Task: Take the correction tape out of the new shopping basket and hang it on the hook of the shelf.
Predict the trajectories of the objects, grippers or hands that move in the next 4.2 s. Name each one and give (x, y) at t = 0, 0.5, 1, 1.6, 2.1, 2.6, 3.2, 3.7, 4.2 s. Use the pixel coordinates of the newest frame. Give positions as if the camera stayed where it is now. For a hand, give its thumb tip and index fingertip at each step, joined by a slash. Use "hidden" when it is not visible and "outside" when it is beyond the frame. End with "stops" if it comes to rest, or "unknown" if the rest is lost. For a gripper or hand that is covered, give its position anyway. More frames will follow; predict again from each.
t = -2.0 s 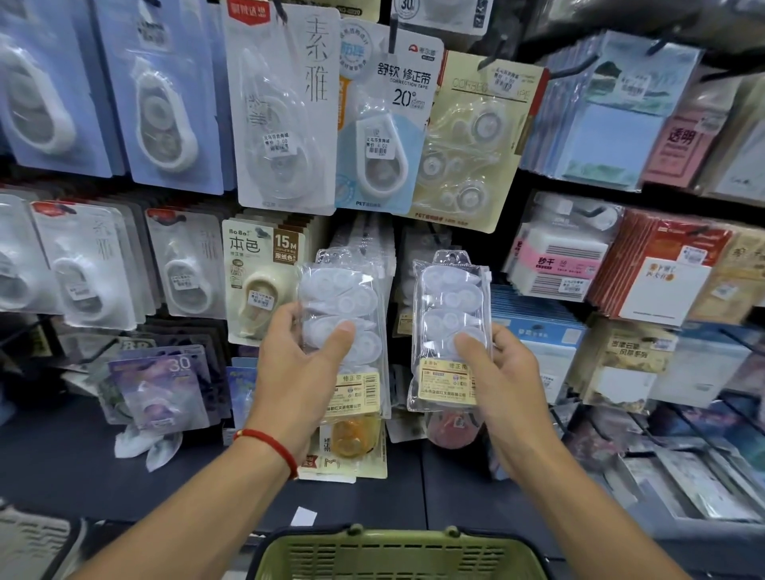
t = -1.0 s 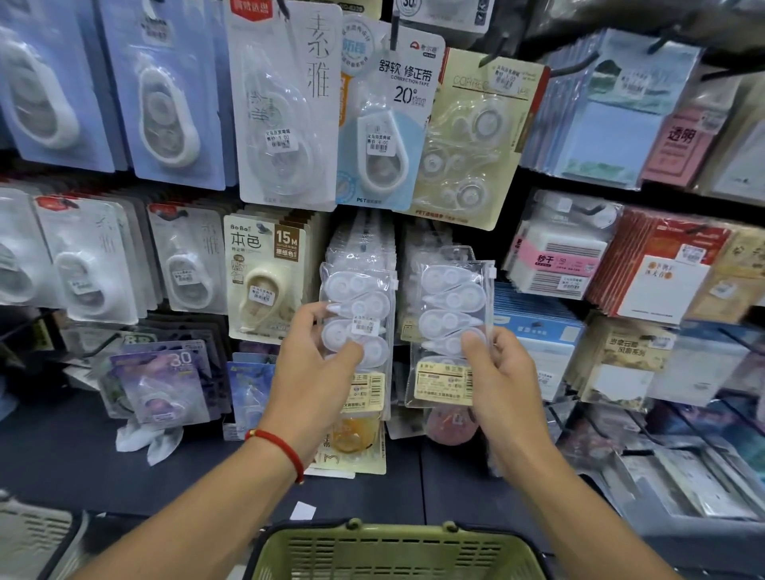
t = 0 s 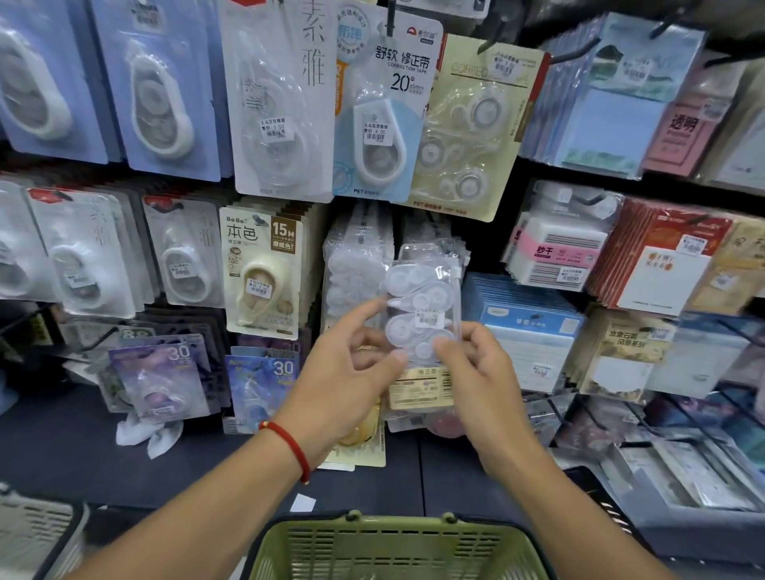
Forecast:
clear correction tape pack: (422, 331) (444, 325) (431, 275) (424, 256) (419, 260) stops
left hand: (401, 358)/(391, 300) (407, 381)/(402, 314) (360, 366)/(378, 302) (331, 396)/(357, 340) outside outside outside/(344, 546) outside outside/(355, 570)
right hand: (435, 334)/(433, 336) (465, 317)/(457, 327) (409, 347)/(410, 295) (411, 332)/(407, 298) outside outside outside outside/(408, 564) outside/(434, 525)

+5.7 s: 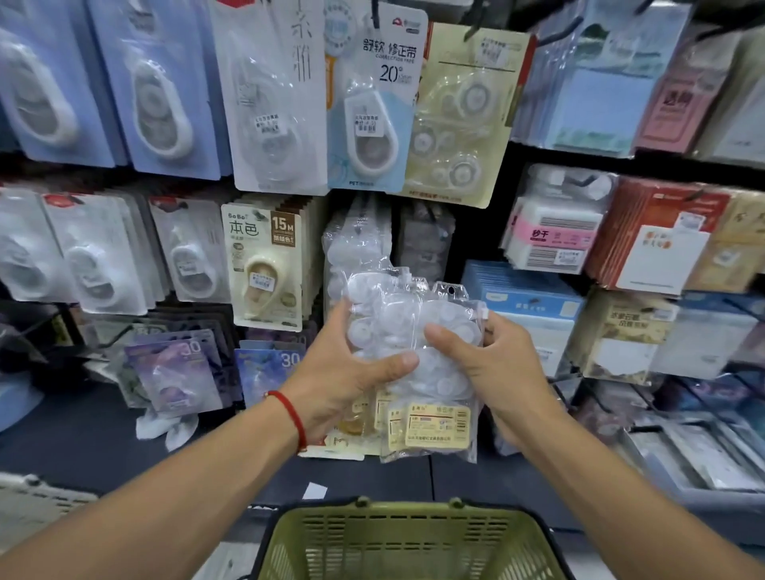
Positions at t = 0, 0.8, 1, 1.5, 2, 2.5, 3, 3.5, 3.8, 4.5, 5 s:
clear correction tape pack: (440, 373) (437, 304) (434, 293) hidden hidden hidden hidden hidden hidden hidden hidden
clear correction tape pack: (392, 347) (358, 327) (359, 327) (401, 313) (447, 307) (445, 310) (444, 308) hidden hidden hidden hidden
clear correction tape pack: hidden hidden hidden (351, 308) (356, 316) (357, 320) (357, 319) (400, 314) (444, 305) hidden hidden
clear correction tape pack: hidden (309, 267) (306, 267) (305, 267) (302, 270) (304, 275) (306, 276) (325, 289) (323, 293) (377, 303) (432, 298)
left hand: (419, 365)/(377, 296) (374, 317)/(332, 257) (371, 314)/(326, 254) (377, 311)/(341, 267) (364, 310)/(321, 255) (364, 312)/(315, 261) (370, 309)/(320, 260) (365, 301)/(338, 267) (348, 307)/(328, 267) (392, 330)/(379, 284) (403, 353)/(404, 291)
right hand: (426, 332)/(442, 326) (445, 262)/(444, 272) (449, 274)/(473, 255) (409, 305)/(402, 305) (448, 294)/(448, 302) (449, 292)/(448, 298) (451, 290)/(445, 299) (410, 309)/(418, 326) (453, 290)/(454, 307) (402, 316)/(398, 325) (456, 301)/(450, 320)

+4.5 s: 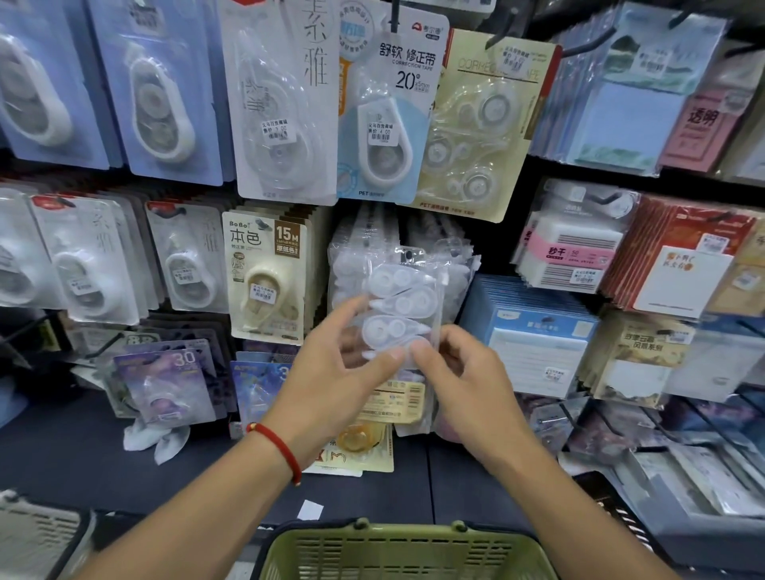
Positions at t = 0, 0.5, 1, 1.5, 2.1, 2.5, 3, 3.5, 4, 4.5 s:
clear correction tape pack: (398, 337) (456, 329) (435, 287) (428, 290) (445, 416) stops
left hand: (401, 353)/(388, 303) (412, 377)/(414, 311) (367, 360)/(377, 303) (353, 395)/(374, 348) outside outside outside outside outside outside
right hand: (413, 339)/(407, 348) (470, 323)/(462, 343) (424, 354)/(424, 307) (418, 349)/(412, 323) outside outside outside outside outside/(420, 560) outside

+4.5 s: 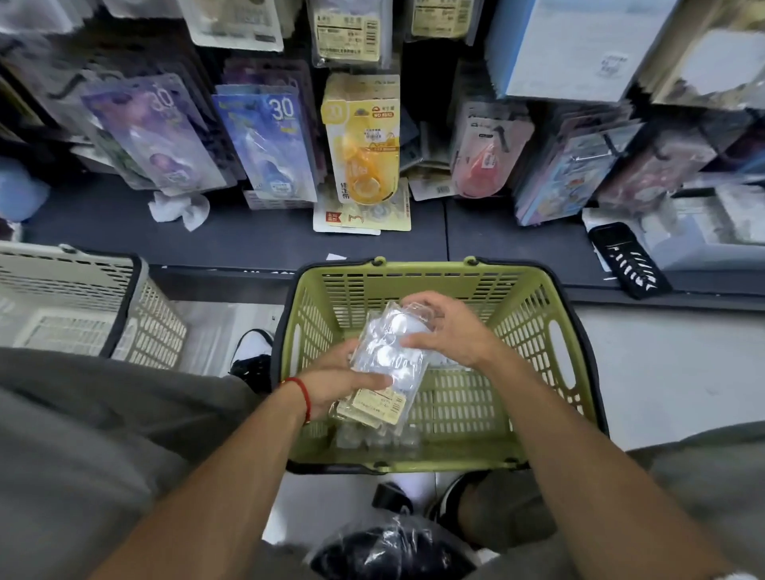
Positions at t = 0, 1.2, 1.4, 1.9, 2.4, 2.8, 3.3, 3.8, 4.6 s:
clear correction tape pack: (378, 437) (378, 437) (378, 437) (368, 426) (404, 361) (457, 238) outside outside outside
clear correction tape pack: hidden (414, 386) (381, 381) (351, 362) (351, 329) (386, 217) outside outside outside
clear correction tape pack: (392, 365) (376, 366) hidden hidden hidden hidden hidden outside outside
left hand: (391, 386)/(388, 346) (370, 376)/(373, 363) (393, 387)/(364, 359) (363, 373)/(343, 350) (364, 344)/(342, 315) (425, 243)/(385, 220) outside outside outside
right hand: (398, 337)/(398, 306) (413, 370)/(400, 355) (385, 355)/(392, 329) (413, 422)/(394, 417) (419, 339)/(418, 337) (470, 166)/(471, 175) outside outside outside

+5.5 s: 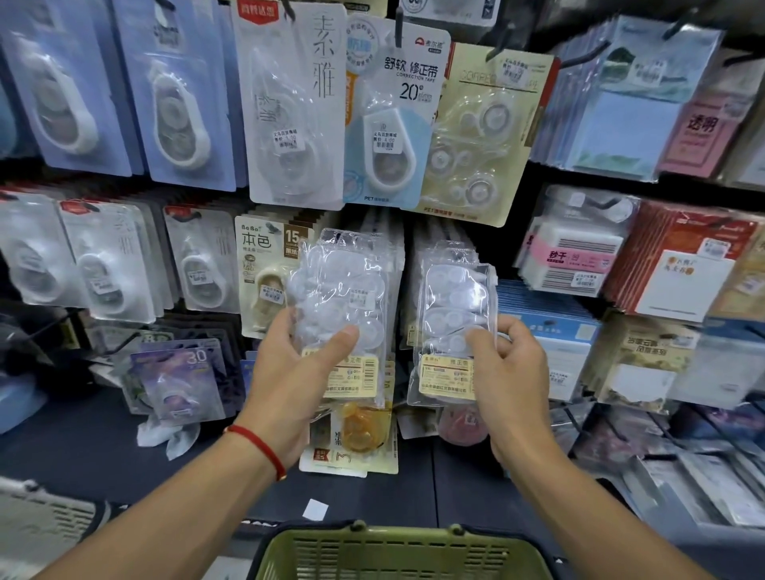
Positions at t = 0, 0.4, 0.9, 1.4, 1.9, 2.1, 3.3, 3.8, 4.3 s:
clear correction tape pack: (455, 331) (441, 287) hidden hidden hidden hidden hidden hidden hidden
clear correction tape pack: (349, 323) (369, 341) (404, 349) (460, 335) (445, 318) (456, 290) hidden hidden hidden
clear correction tape pack: hidden hidden (361, 329) (365, 334) (368, 333) (393, 347) hidden hidden hidden
clear correction tape pack: hidden (321, 314) (340, 313) (320, 313) (321, 313) (343, 323) (416, 348) (456, 331) (441, 296)
left hand: (361, 325)/(320, 294) (374, 347)/(345, 319) (392, 350)/(369, 329) (358, 331)/(343, 311) (361, 332)/(344, 314) (386, 350)/(365, 323) (409, 367)/(400, 315) (426, 384)/(419, 321) (381, 369)/(394, 317)
right hand: (471, 327)/(469, 329) (423, 339)/(429, 325) (427, 340)/(427, 344) (488, 317)/(482, 325) (464, 323)/(475, 300) (406, 353)/(407, 353) (434, 341)/(429, 340) (479, 315)/(466, 314) (430, 363)/(434, 319)

